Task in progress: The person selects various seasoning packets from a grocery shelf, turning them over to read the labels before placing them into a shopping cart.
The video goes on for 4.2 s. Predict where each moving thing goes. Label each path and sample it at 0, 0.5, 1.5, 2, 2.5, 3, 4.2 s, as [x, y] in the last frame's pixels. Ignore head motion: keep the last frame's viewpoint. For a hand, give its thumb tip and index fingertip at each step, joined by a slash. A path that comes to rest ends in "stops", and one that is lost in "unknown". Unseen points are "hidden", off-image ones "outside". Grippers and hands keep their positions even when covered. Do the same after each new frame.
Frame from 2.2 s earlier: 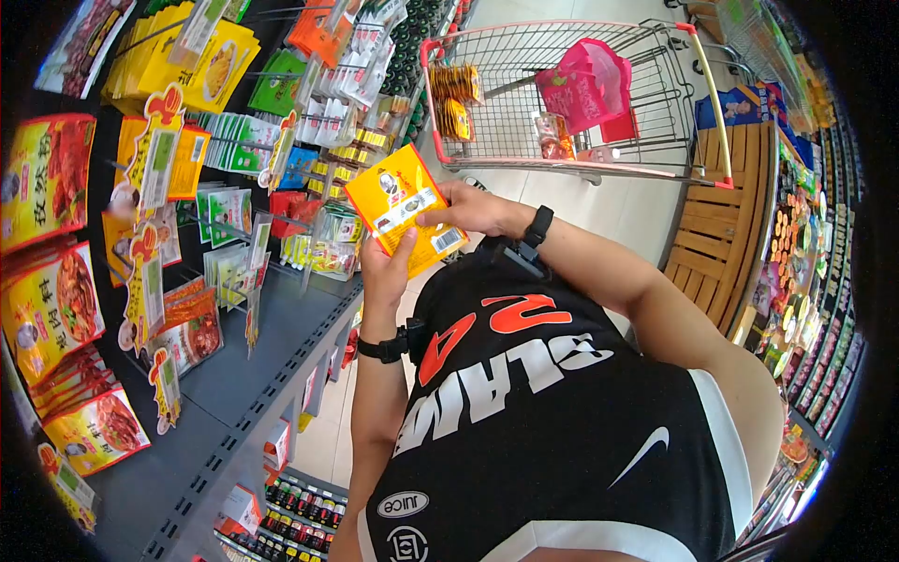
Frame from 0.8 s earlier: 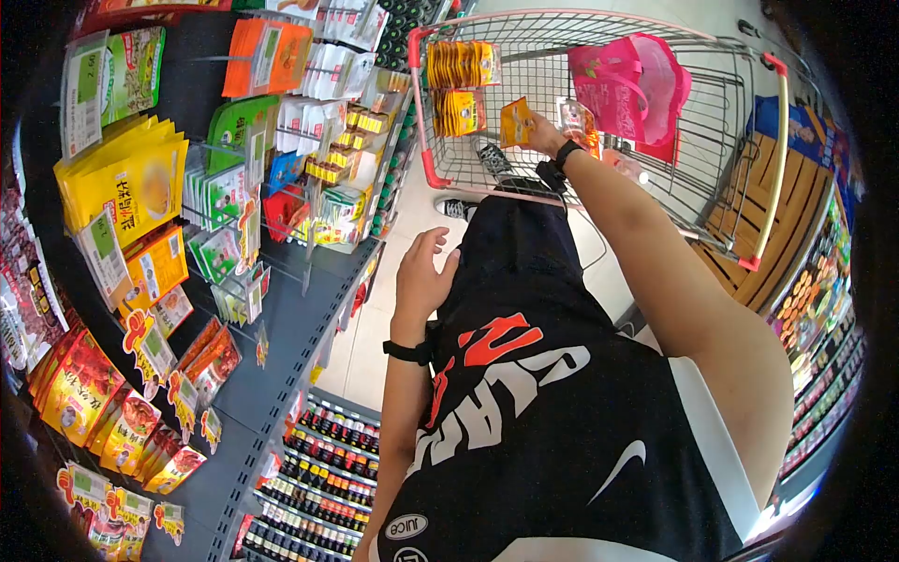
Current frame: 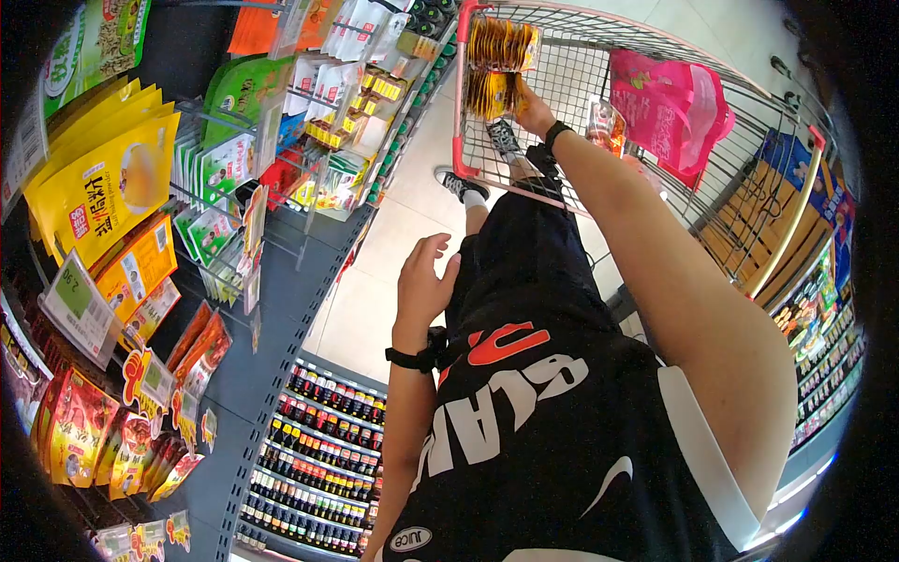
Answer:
left hand: [457, 257]/[447, 238] [455, 254]/[445, 235] [470, 255]/[462, 240] [463, 240]/[455, 225] [461, 240]/[455, 225] [455, 254]/[453, 253] [363, 347]/[361, 345]
right hand: [509, 93]/[506, 81] [496, 106]/[511, 82] [514, 75]/[512, 80] [511, 73]/[514, 77] [510, 68]/[515, 73] [529, 102]/[528, 108] [154, 287]/[149, 277]

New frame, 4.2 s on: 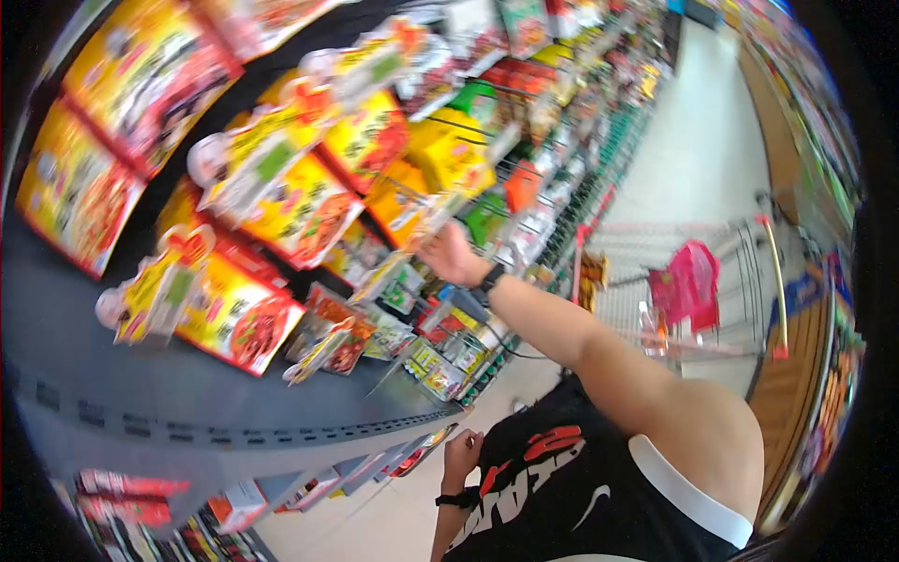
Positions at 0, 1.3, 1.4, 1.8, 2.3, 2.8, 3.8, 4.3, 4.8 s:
orange-yellow seasoning packet: [402, 208] [516, 358] [516, 387] [491, 365] [485, 363] [508, 354] [550, 341] [589, 340] [619, 319]
left hand: [482, 434]/[476, 440] [512, 409]/[503, 394] [519, 404]/[499, 374] [503, 387]/[500, 367] [486, 398]/[486, 386] [505, 394]/[493, 379] [538, 379]/[535, 361] [573, 362]/[572, 352] [589, 325]/[583, 314]
right hand: [437, 217]/[416, 223] [545, 336]/[538, 331] [540, 364]/[532, 359] [526, 350]/[518, 359] [503, 375]/[495, 373] [511, 354]/[490, 343] [551, 352]/[541, 345] [594, 342]/[587, 330] [639, 310]/[632, 310]

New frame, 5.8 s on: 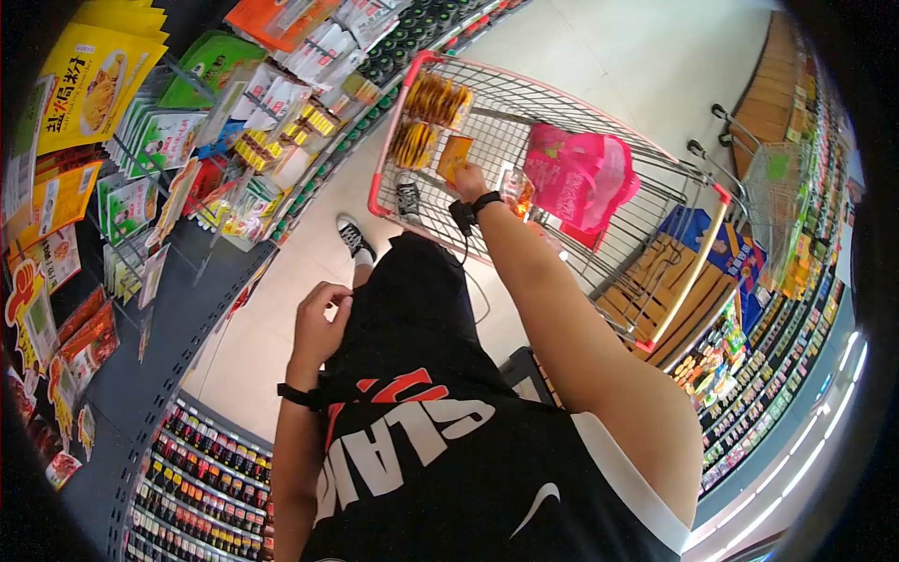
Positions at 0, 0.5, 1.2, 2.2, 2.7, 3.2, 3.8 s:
orange-yellow seasoning packet: [455, 157] [441, 149] [430, 148] [430, 149] hidden hidden hidden
orange-yellow seasoning packet: [56, 201] [56, 201] [56, 201] [56, 201] [56, 201] [56, 201] [69, 239]
left hand: [347, 299]/[347, 295] [353, 295]/[350, 283] [350, 279]/[346, 268] [344, 277]/[340, 267] [290, 322]/[285, 306] [241, 379]/[233, 365] [235, 391]/[228, 375]
right hand: [453, 167]/[447, 162] [435, 156]/[430, 158] [424, 160]/[420, 159] [456, 148]/[454, 146] [138, 295]/[124, 297] [57, 204]/[58, 207] [76, 259]/[77, 245]

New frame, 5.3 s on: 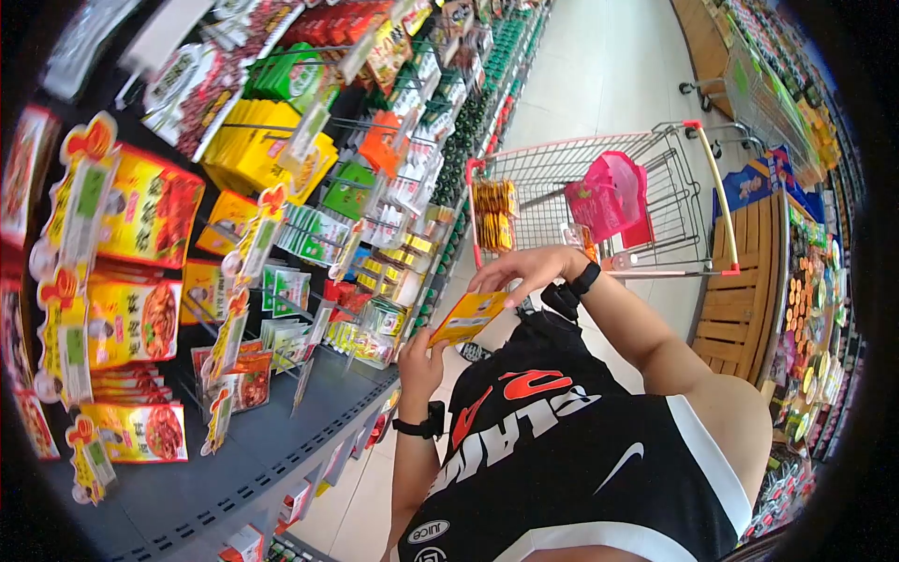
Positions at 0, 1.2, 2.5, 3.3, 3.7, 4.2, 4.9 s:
orange-yellow seasoning packet: [469, 318] [527, 228] [508, 227] [509, 223] hidden hidden hidden
wire shopping cart with red trim: [597, 207] [597, 207] [597, 207] [597, 207] [586, 209] [588, 207] [603, 175]
left hand: [445, 340]/[435, 332] [510, 288]/[506, 286] [508, 287]/[503, 284] [491, 282]/[487, 276] [456, 321]/[452, 313] [439, 344]/[436, 336] [477, 308]/[472, 301]
right hand: [504, 309]/[476, 300] [522, 234]/[519, 224] [501, 237]/[504, 225] [531, 253]/[528, 253] [537, 274]/[540, 269] [540, 271]/[541, 268] [552, 218]/[553, 220]

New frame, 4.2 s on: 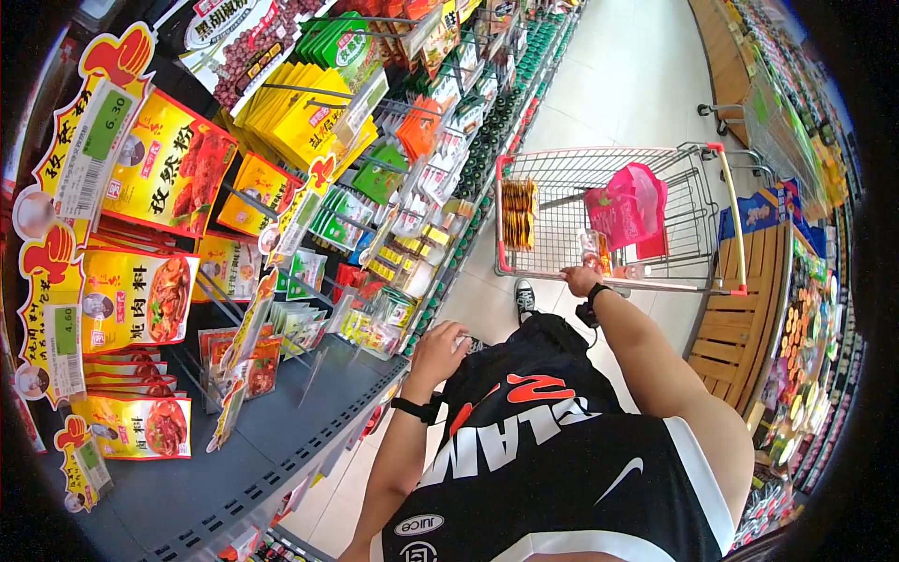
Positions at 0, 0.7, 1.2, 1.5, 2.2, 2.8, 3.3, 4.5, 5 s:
yellow salt-baked seasoning packet: [332, 132] [332, 132] [332, 132] [332, 132] [385, 138] [501, 156] [594, 173] [560, 197] [562, 194]
wire shopping cart with red trim: [612, 218] [628, 189] [629, 177] [630, 172] [631, 175] stops
left hand: [467, 341]/[465, 332] [510, 307]/[505, 300] [463, 213]/[456, 201] [360, 153]/[324, 158] [381, 159]/[364, 145] [526, 183]/[488, 163] [585, 202]/[578, 183] [549, 217]/[549, 221] [545, 213]/[539, 210]
right hand: [562, 275]/[562, 272] [577, 224]/[577, 226] [577, 200]/[576, 203] [576, 202]/[575, 204] [579, 212]/[578, 212] [579, 213]/[579, 211] [600, 211]/[576, 201] [567, 199]/[554, 203] [565, 200]/[558, 190]

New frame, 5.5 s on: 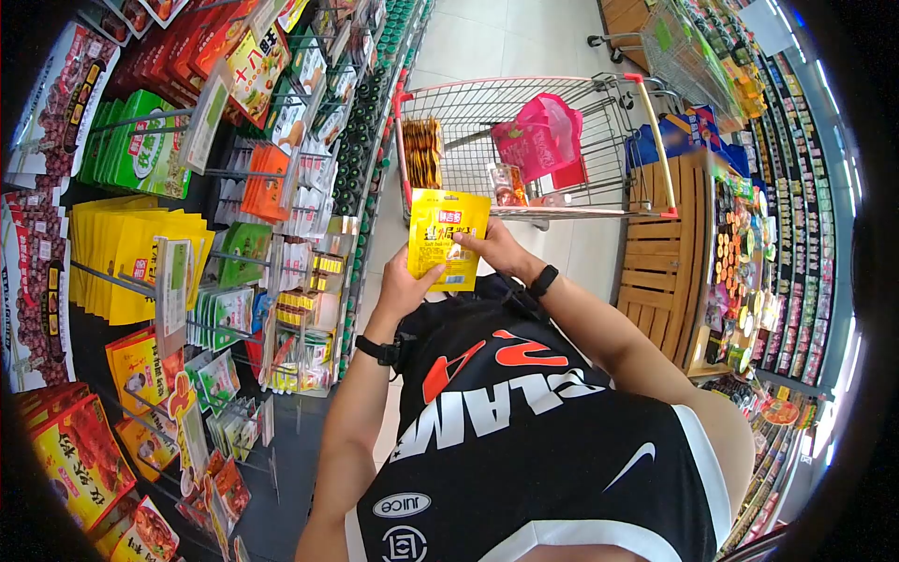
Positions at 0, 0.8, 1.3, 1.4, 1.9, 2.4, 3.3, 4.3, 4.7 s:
yellow salt-baked seasoning packet: [447, 240] [430, 225] [475, 199] [481, 195] [503, 136] [509, 157] [501, 168] [487, 160] [466, 136]
left hand: [441, 265]/[435, 247] [435, 247]/[420, 234] [472, 236]/[457, 225] [464, 231]/[451, 224] [453, 212]/[432, 202] [469, 234]/[459, 230] [459, 249]/[453, 251] [442, 312]/[438, 312] [456, 327]/[452, 327]
right hand: [456, 237]/[449, 229] [442, 226]/[429, 227] [480, 178]/[467, 181] [494, 181]/[483, 182] [508, 135]/[506, 147] [507, 157]/[511, 160] [498, 173]/[503, 177] [487, 173]/[488, 169] [466, 134]/[470, 139]

